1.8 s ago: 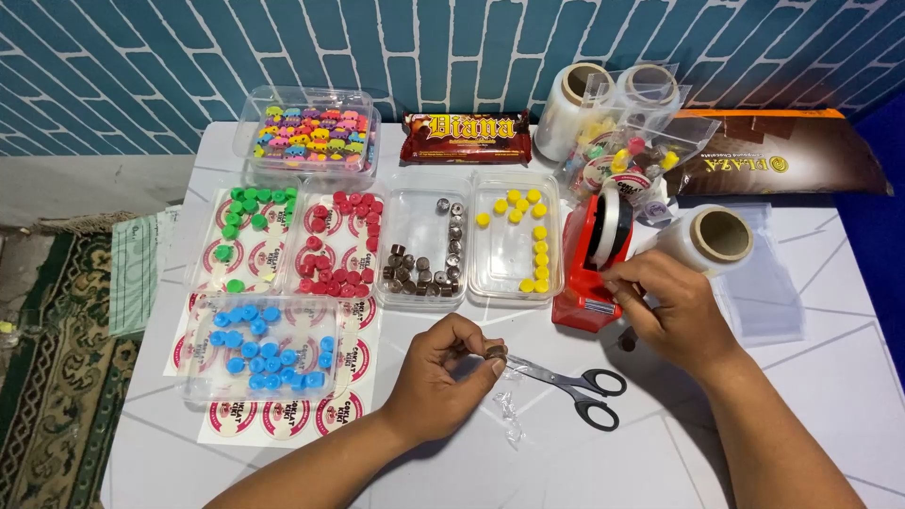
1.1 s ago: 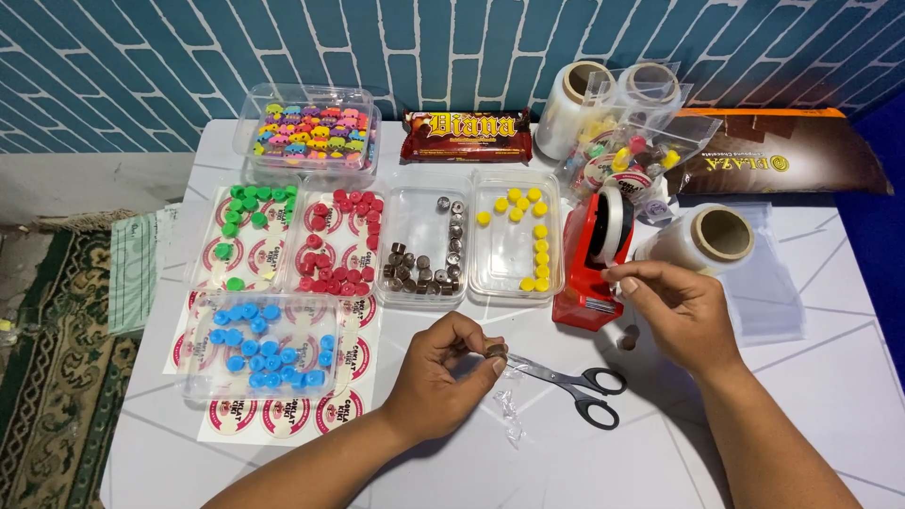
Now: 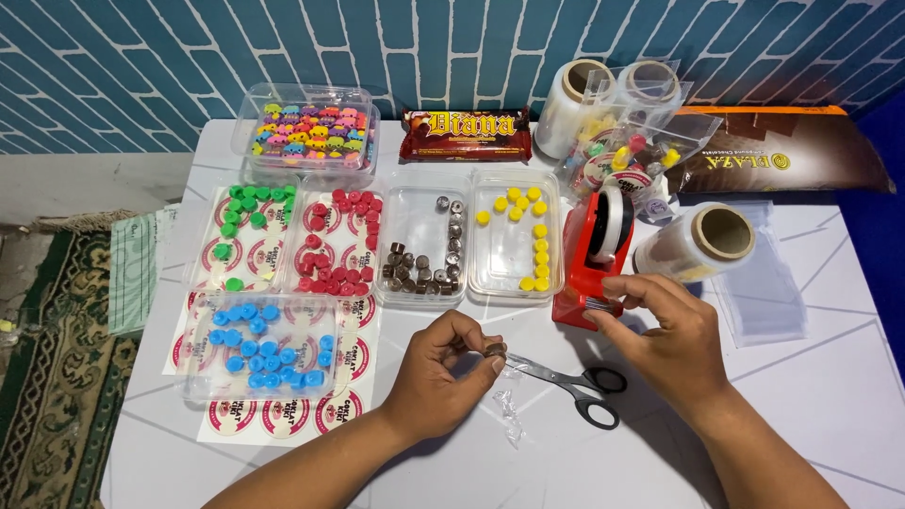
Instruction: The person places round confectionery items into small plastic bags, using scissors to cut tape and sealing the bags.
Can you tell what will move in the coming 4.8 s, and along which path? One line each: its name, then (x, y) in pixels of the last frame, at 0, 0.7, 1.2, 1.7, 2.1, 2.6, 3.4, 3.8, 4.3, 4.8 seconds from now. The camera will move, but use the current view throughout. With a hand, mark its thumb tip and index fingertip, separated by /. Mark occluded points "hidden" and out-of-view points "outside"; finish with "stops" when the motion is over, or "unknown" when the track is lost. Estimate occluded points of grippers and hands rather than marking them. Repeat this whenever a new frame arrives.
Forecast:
round brown chocolate candy: (495, 346) (495, 348) (495, 348) (495, 348) (496, 347) (506, 355) (522, 369) (525, 371) stops
strip of clear tape: (595, 300) (588, 315) (591, 320) (595, 321) (598, 331) (528, 368) (529, 374) stops
left hand: (498, 361)/(479, 353) (500, 361)/(480, 354) (501, 360)/(481, 353) (500, 360)/(481, 353) (501, 360)/(483, 352) (511, 365)/(497, 352) (526, 383)/(518, 361) (524, 382)/(523, 366) (525, 387)/(526, 371) (531, 387)/(528, 379)
right hand: (590, 313)/(606, 287) (588, 323)/(593, 316) (591, 328)/(624, 340) (598, 327)/(633, 327) (600, 335)/(639, 336) (546, 388)/(536, 356) (535, 391)/(553, 340) (539, 385)/(549, 335) (536, 389)/(549, 324) (530, 393)/(542, 324)

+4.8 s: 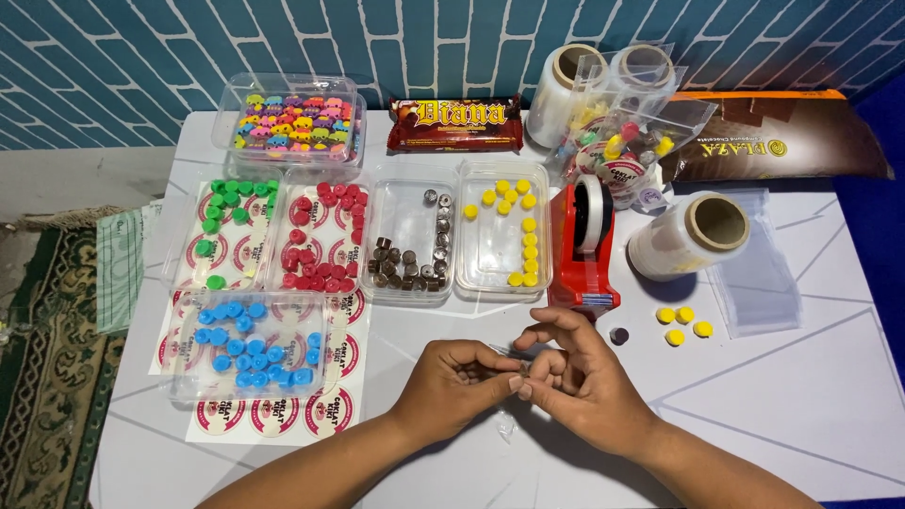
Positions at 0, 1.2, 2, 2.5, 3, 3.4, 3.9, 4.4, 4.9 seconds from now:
round brown chocolate candy: (519, 372) (510, 371) (497, 364) (507, 370) (516, 379) (518, 389) (519, 393) stops
left hand: (521, 383)/(519, 374) (505, 374)/(474, 368) (496, 359)/(455, 364) (503, 367)/(459, 377) (513, 377)/(472, 378) (518, 392)/(478, 384) (522, 400)/(490, 386) (526, 402)/(480, 380) (526, 412)/(488, 382)
right hand: (521, 389)/(532, 318) (520, 396)/(533, 332) (531, 383)/(535, 338) (513, 384)/(519, 391) (517, 386)/(542, 377) (527, 395)/(522, 374) (528, 394)/(517, 375) (521, 399)/(517, 378) (519, 408)/(514, 384)

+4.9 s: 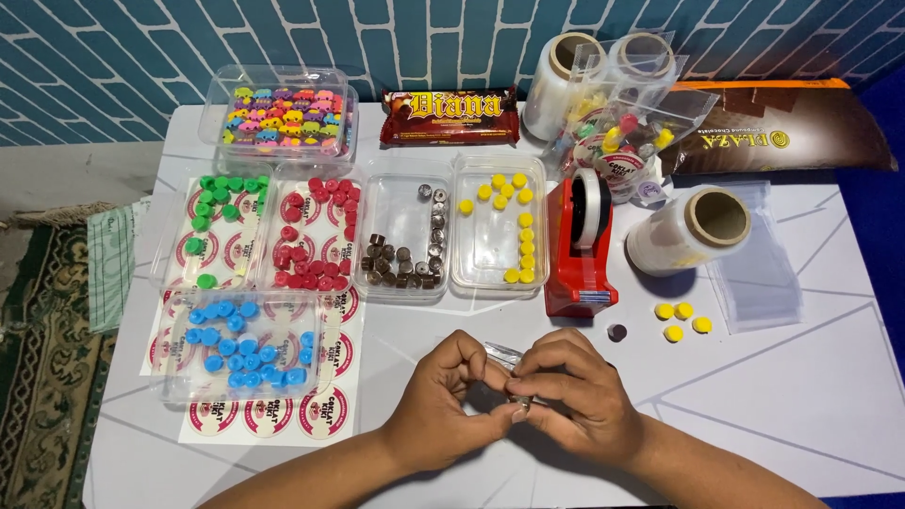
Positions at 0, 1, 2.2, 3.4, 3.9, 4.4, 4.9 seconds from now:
round brown chocolate candy: (519, 400) (520, 400) (516, 411) (512, 411) (515, 386) (526, 383) (524, 383)
left hand: (522, 413)/(483, 383) (530, 410)/(526, 398) (531, 421)/(521, 411) (523, 420)/(517, 406) (519, 398)/(518, 383) (521, 400)/(524, 389) (517, 391)/(516, 391)
right hand: (515, 409)/(510, 385) (517, 403)/(521, 374) (514, 420)/(520, 409) (519, 418)/(524, 410) (505, 417)/(522, 380) (519, 391)/(521, 361) (527, 393)/(520, 366)

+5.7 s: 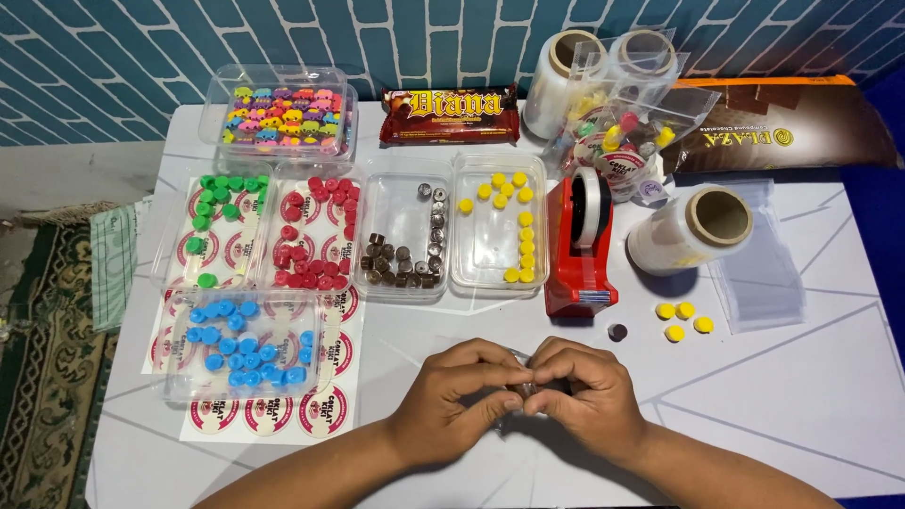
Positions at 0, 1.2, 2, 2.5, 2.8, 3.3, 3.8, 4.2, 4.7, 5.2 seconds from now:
round brown chocolate candy: (527, 390) (517, 369) (620, 356) (630, 310) stops
small clear plastic wrapper: (455, 348) (455, 348) (455, 348) (455, 348) (455, 348) (455, 348) (467, 355) (471, 354) (508, 361) (510, 366)
left hand: (519, 398)/(531, 373) (508, 370)/(520, 367) (516, 386)/(508, 347) (511, 379)/(509, 357) (508, 373)/(505, 356) (485, 347)/(481, 346) (446, 350)/(443, 345) (450, 346)/(445, 349) (485, 378)/(482, 388) (486, 367)/(476, 368)
right hand: (522, 408)/(533, 385) (522, 382)/(518, 356) (611, 368)/(627, 343) (631, 322)/(614, 307) (635, 324)/(618, 297) (645, 328)/(614, 307) (604, 360)/(595, 368) (593, 363)/(578, 372) (538, 386)/(531, 309) (544, 359)/(536, 361)

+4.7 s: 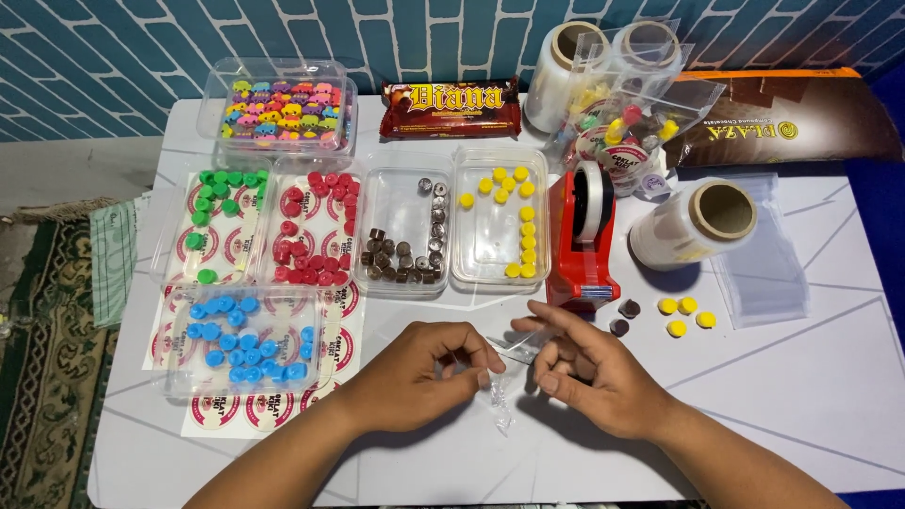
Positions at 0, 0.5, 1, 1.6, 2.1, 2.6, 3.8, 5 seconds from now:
small clear plastic wrapper: (511, 356) (512, 361) (516, 360) (518, 361) (518, 364) (518, 377) (527, 390) (525, 388)
left hand: (487, 373)/(484, 383) (488, 362)/(478, 363) (503, 370)/(493, 336) (502, 360)/(503, 355) (495, 346)/(492, 348) (498, 360)/(495, 361) (509, 380)/(509, 380) (506, 374)/(508, 374)
right hand: (540, 382)/(533, 304) (546, 354)/(537, 356) (543, 352)/(529, 351) (544, 356)/(535, 347) (548, 362)/(545, 356) (575, 366)/(544, 354) (528, 380)/(527, 396) (527, 375)/(527, 393)

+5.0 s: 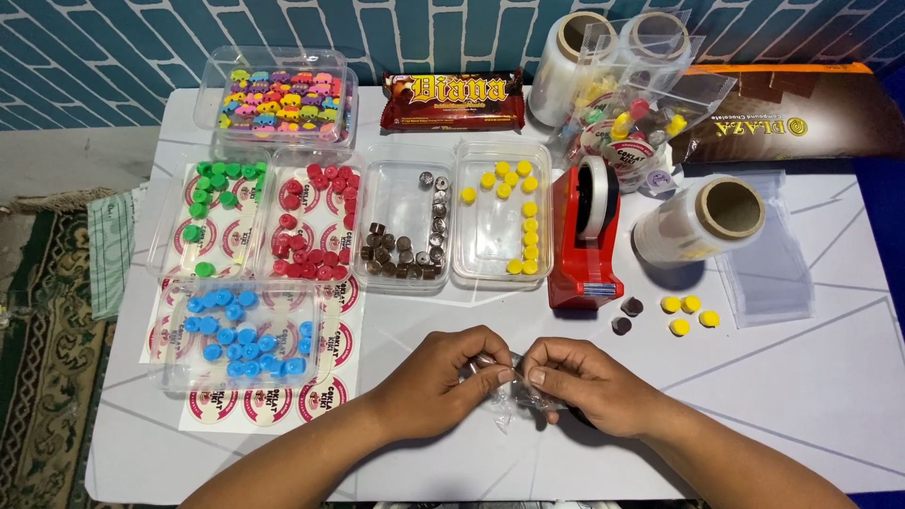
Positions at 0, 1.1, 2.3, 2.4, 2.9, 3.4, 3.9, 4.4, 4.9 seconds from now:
black-handled scissors: (553, 370) (548, 374) (524, 385) (521, 386) (521, 383) (523, 381) (530, 372) (525, 394) (523, 407)
small clear plastic wrapper: (526, 386) (471, 314) (491, 328) (492, 329) (492, 327) (492, 325) (473, 316) (475, 326) (477, 329)
left hand: (507, 372)/(508, 371) (455, 306)/(452, 305) (469, 323)/(468, 315) (473, 328)/(472, 318) (475, 325)/(476, 320) (474, 322)/(473, 317) (457, 310)/(456, 309) (457, 308)/(457, 307) (471, 313)/(469, 310)
right hand: (528, 373)/(527, 390) (589, 400)/(567, 379) (524, 458)/(512, 412) (514, 454)/(511, 411) (512, 447)/(512, 407) (509, 442)/(518, 410) (517, 430)/(526, 406) (524, 453)/(548, 426) (540, 468)/(555, 438)

